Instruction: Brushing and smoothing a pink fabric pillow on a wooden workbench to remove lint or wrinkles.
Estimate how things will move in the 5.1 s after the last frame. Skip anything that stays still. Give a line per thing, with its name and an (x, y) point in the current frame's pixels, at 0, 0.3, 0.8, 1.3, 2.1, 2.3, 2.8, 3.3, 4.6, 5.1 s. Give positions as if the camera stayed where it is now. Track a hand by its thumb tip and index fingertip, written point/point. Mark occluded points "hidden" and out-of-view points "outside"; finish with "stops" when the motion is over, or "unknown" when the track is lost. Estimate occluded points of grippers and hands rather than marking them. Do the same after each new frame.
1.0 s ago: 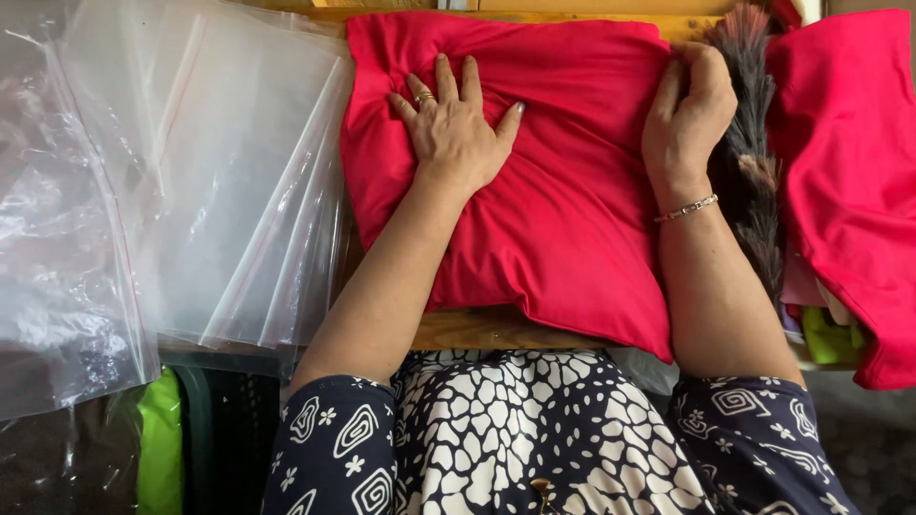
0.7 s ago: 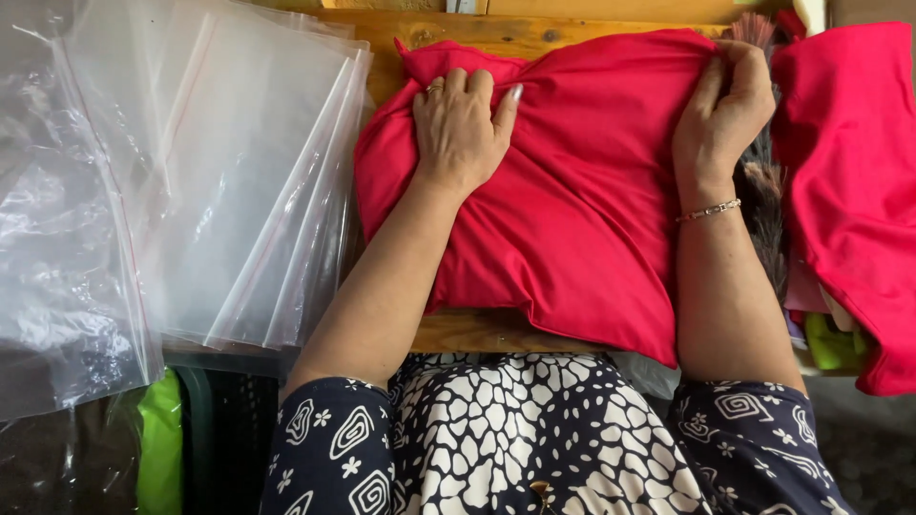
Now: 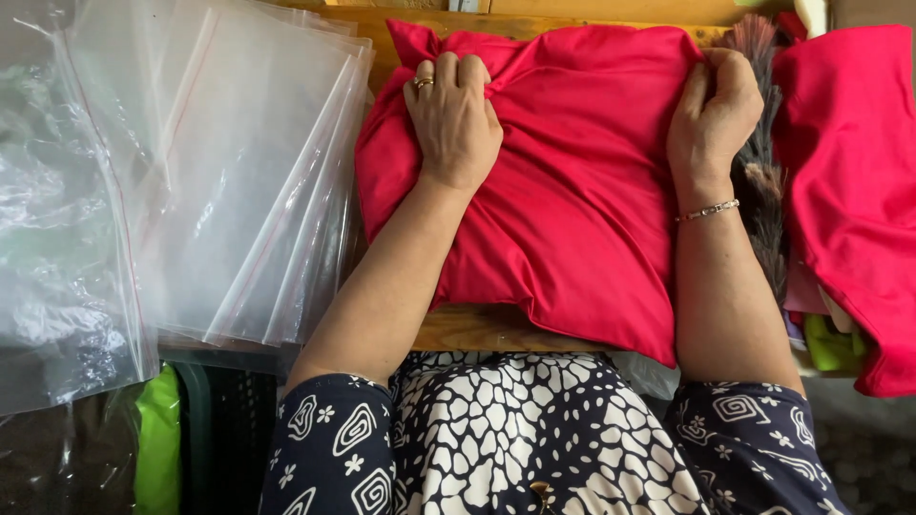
pink fabric pillow: (527, 183) (525, 174) (516, 177) (516, 178) (530, 177) (529, 177) (522, 180) (518, 177) (518, 167) (515, 165)
left hand: (473, 97)/(477, 83) (529, 86)/(501, 26) (537, 135)/(517, 79) (537, 140)/(510, 104) (555, 135)/(530, 73) (554, 132)/(522, 69) (552, 134)/(519, 76) (546, 134)/(521, 89) (549, 130)/(519, 92) (537, 137)/(511, 110)
right hand: (708, 66)/(704, 60) (696, 64)/(699, 57) (590, 125)/(585, 97) (582, 125)/(585, 104) (668, 75)/(685, 76) (640, 94)/(685, 52) (591, 136)/(615, 86) (583, 133)/(600, 112) (601, 136)/(628, 104) (585, 152)/(603, 95)

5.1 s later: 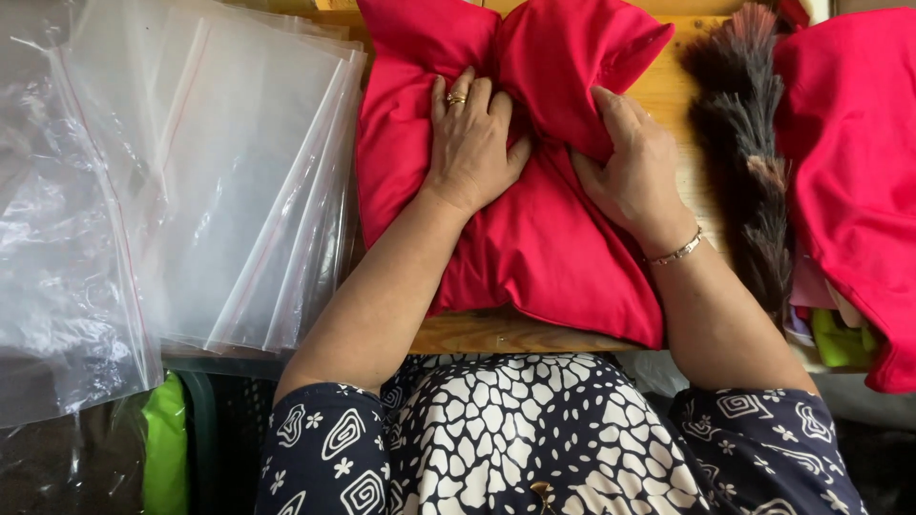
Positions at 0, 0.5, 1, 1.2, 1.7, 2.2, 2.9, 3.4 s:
pink fabric pillow: (510, 166) (517, 167) (520, 165) (516, 168) (531, 152) (504, 156) (528, 160) (531, 151)
left hand: (531, 137)/(504, 110) (550, 151)/(524, 104) (562, 153)/(530, 100) (555, 155)/(526, 101) (592, 161)/(558, 102) (553, 171)/(547, 120) (523, 127)/(502, 121) (499, 123)/(476, 78)
right hand: (579, 150)/(596, 92) (586, 156)/(624, 119) (615, 114)/(641, 70) (577, 138)/(626, 101) (628, 96)/(682, 50) (555, 163)/(543, 130) (596, 131)/(604, 94) (545, 272)/(516, 218)

